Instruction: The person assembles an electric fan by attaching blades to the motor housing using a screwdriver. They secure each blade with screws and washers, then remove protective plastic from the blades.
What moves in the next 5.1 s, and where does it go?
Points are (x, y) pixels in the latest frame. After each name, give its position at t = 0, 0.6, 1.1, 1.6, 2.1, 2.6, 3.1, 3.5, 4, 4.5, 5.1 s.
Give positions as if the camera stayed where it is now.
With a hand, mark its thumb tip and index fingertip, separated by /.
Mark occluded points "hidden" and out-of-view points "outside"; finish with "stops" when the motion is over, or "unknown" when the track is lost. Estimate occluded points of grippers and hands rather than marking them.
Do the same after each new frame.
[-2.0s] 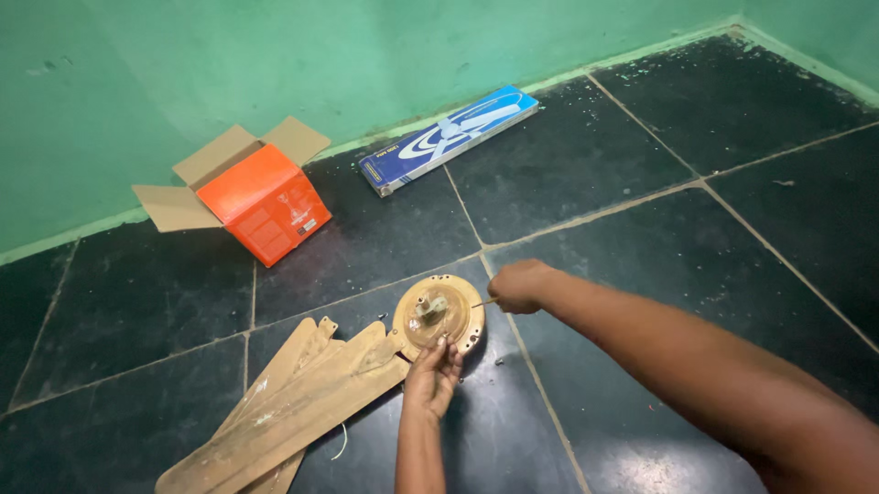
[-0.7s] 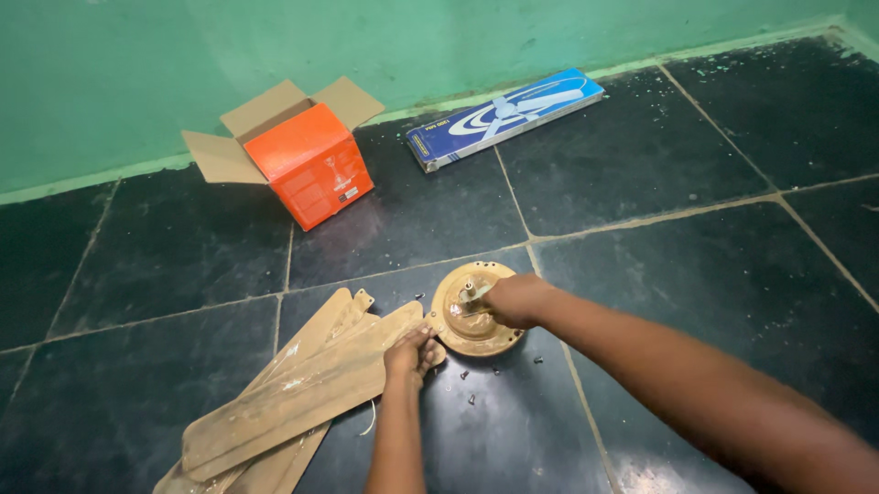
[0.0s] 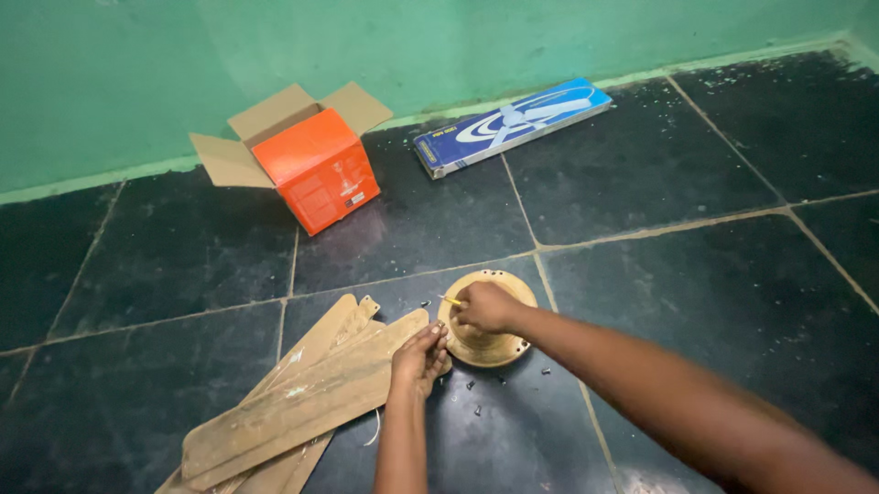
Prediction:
yellow-handled screwdriver: (455, 302) (439, 302) (423, 307) (438, 302) (452, 305) (459, 306) stops
tan fan blade: (313, 399) (305, 401) (309, 401) (311, 398) (312, 407) (312, 407) (322, 414) (316, 394) (305, 364) (314, 376) (315, 389)
left hand: (436, 330)/(439, 322) (428, 327)/(429, 322) (422, 332)/(424, 325) (426, 331)/(421, 322) (483, 358)/(469, 345) (497, 363)/(485, 346) (431, 382)/(437, 382) (428, 376)/(434, 380) (414, 367)/(417, 369) (418, 376)/(423, 379) (426, 382)/(430, 384)
right hand: (459, 320)/(457, 315) (441, 319)/(444, 314) (427, 324)/(431, 316) (439, 318)/(444, 310) (453, 315)/(459, 310) (457, 316)/(465, 310) (461, 319)/(465, 312) (465, 319)/(470, 313) (470, 319)/(473, 312) (461, 317)/(466, 310) (461, 316)/(467, 307)

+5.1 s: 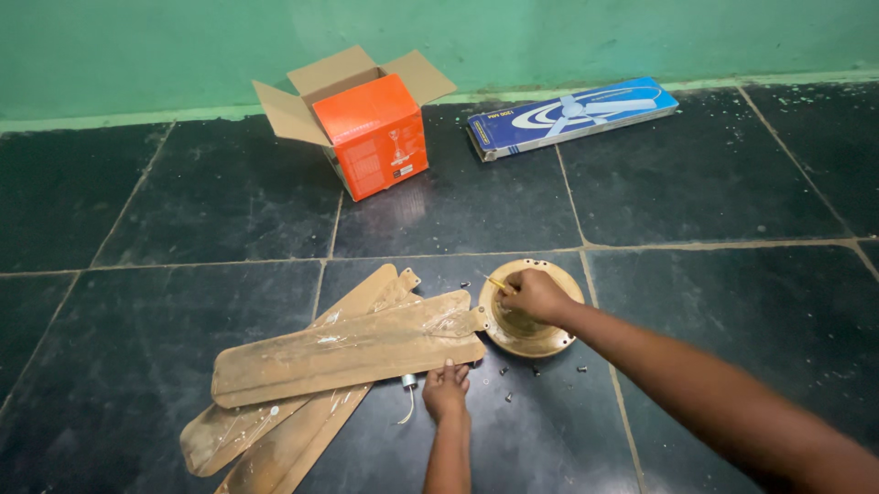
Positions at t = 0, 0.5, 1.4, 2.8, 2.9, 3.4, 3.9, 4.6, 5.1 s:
yellow-handled screwdriver: (503, 287) (506, 252) (500, 254) (539, 272) (550, 267) (577, 262) (578, 268) stops
left hand: (449, 361)/(453, 364) (464, 356)/(463, 355) (472, 355)/(471, 353) stops
right hand: (502, 301)/(507, 293) (504, 263)/(509, 256) (498, 264)/(500, 260) (537, 284)/(541, 274) (544, 277)/(551, 268) (565, 265)/(568, 261) stops

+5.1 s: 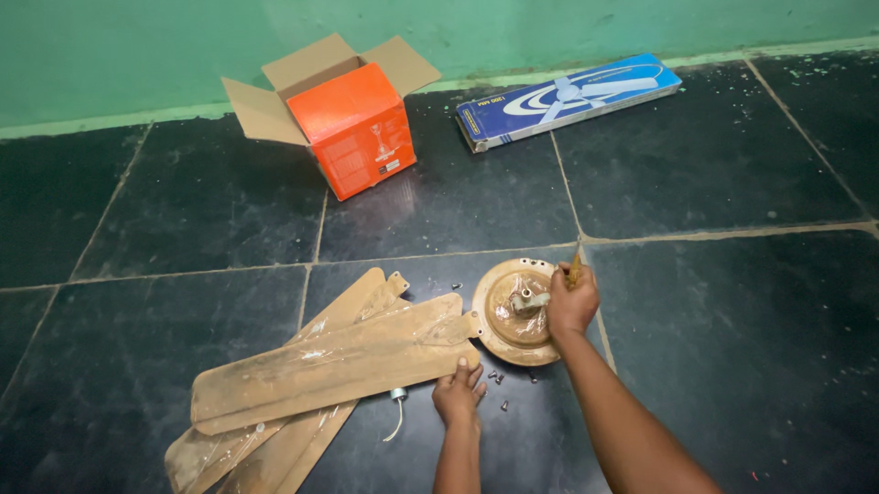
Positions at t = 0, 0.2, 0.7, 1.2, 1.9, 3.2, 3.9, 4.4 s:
yellow-handled screwdriver: (574, 270) (575, 270) (561, 266) (482, 312) (474, 313) (470, 309) (481, 307) (498, 332)
left hand: (463, 360)/(466, 359) (463, 359)/(466, 359) (464, 357)/(470, 360) (450, 370)/(471, 379) (460, 368)/(472, 386) (476, 337)/(471, 326) stops
right hand: (559, 270)/(564, 265) (559, 273)/(563, 268) (543, 268)/(543, 261) (478, 321)/(488, 318) (482, 320)/(488, 318) (477, 319)/(482, 312) (488, 317)/(493, 316) (514, 341)/(513, 335)

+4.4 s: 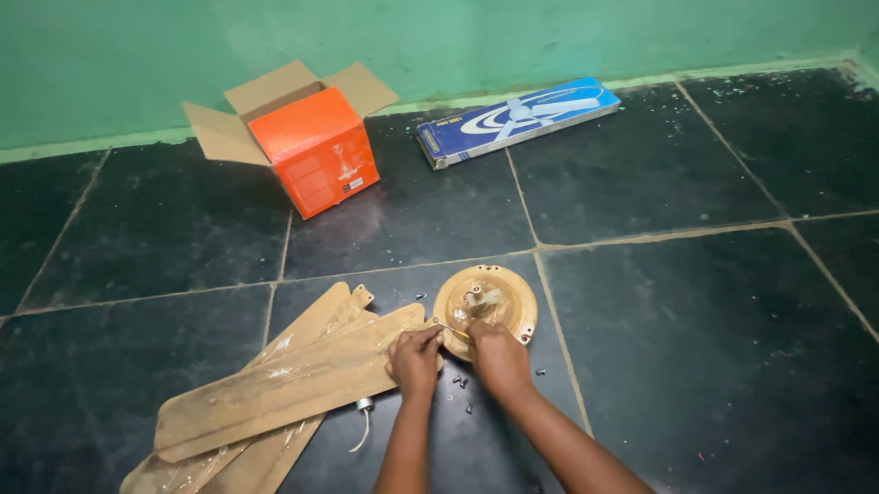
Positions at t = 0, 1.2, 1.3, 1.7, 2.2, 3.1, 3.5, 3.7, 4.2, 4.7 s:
yellow-handled screwdriver: (460, 333) (475, 333) (477, 331) (479, 323) (450, 316) (437, 321) stops
right hand: (476, 341)/(474, 336) (477, 343)/(474, 327) (482, 343)/(482, 334) (486, 335)/(480, 319) (462, 309)/(454, 306) (446, 320)/(444, 320) (436, 316)/(435, 313) (436, 322)/(444, 309) (423, 318)/(446, 316) (424, 312)/(434, 302)

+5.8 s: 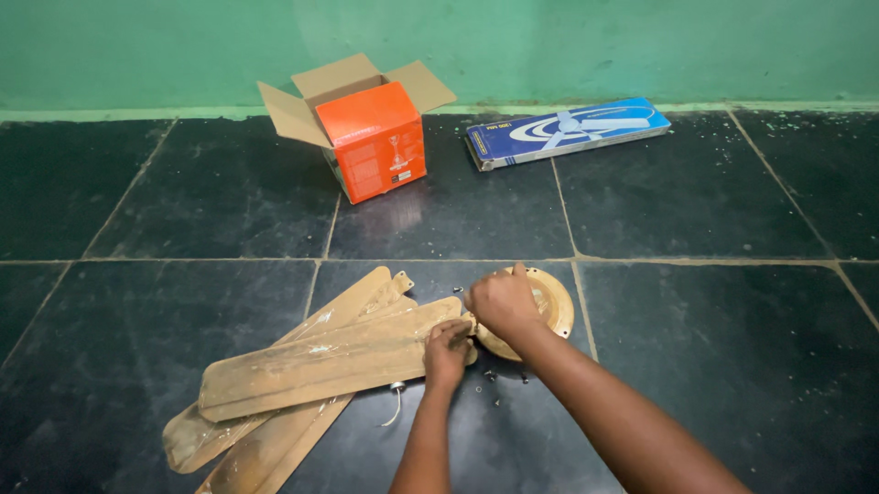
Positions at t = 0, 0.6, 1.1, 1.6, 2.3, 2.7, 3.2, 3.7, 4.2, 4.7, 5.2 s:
left hand: (468, 346)/(468, 325) (478, 323)/(466, 315) (476, 319)/(469, 306) (482, 324)/(467, 300) (476, 315)/(471, 302) (475, 313)/(471, 295) (469, 308)/(464, 300) (472, 314)/(455, 270) (477, 312)/(462, 274) (478, 314)/(462, 287) (470, 318)/(468, 305)

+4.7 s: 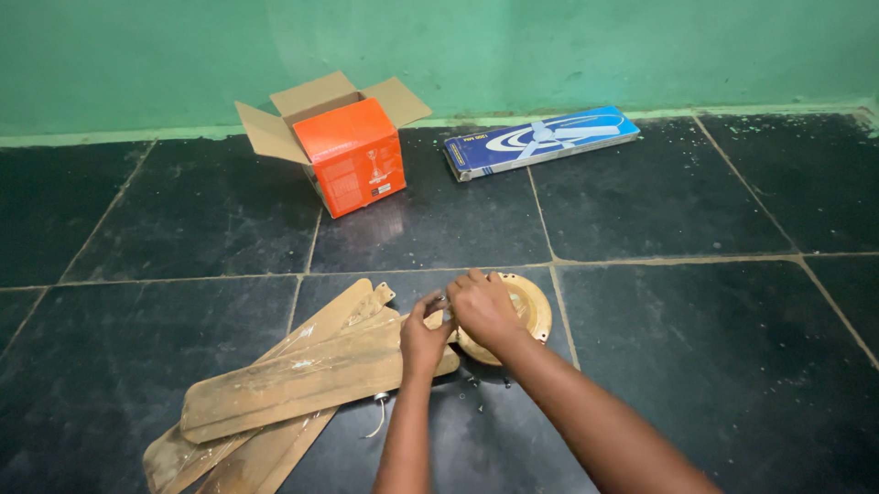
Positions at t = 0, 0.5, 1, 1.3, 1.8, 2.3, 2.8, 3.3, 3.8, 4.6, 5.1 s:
left hand: (456, 317)/(439, 291) (449, 322)/(447, 309) (455, 315)/(440, 283) (458, 318)/(437, 278) (449, 314)/(443, 308) (448, 320)/(443, 313) (455, 316)/(442, 303) (456, 319)/(446, 304) (454, 319)/(452, 308) (475, 379)/(439, 322) (474, 383)/(438, 320)
right hand: (457, 304)/(458, 298) (443, 307)/(459, 309) (458, 307)/(447, 295) (457, 310)/(458, 302) (444, 311)/(458, 308) (448, 320)/(449, 307) (457, 309)/(456, 305) (454, 306)/(457, 302) (457, 313)/(457, 305) (471, 311)/(472, 302) (477, 303)/(477, 301)

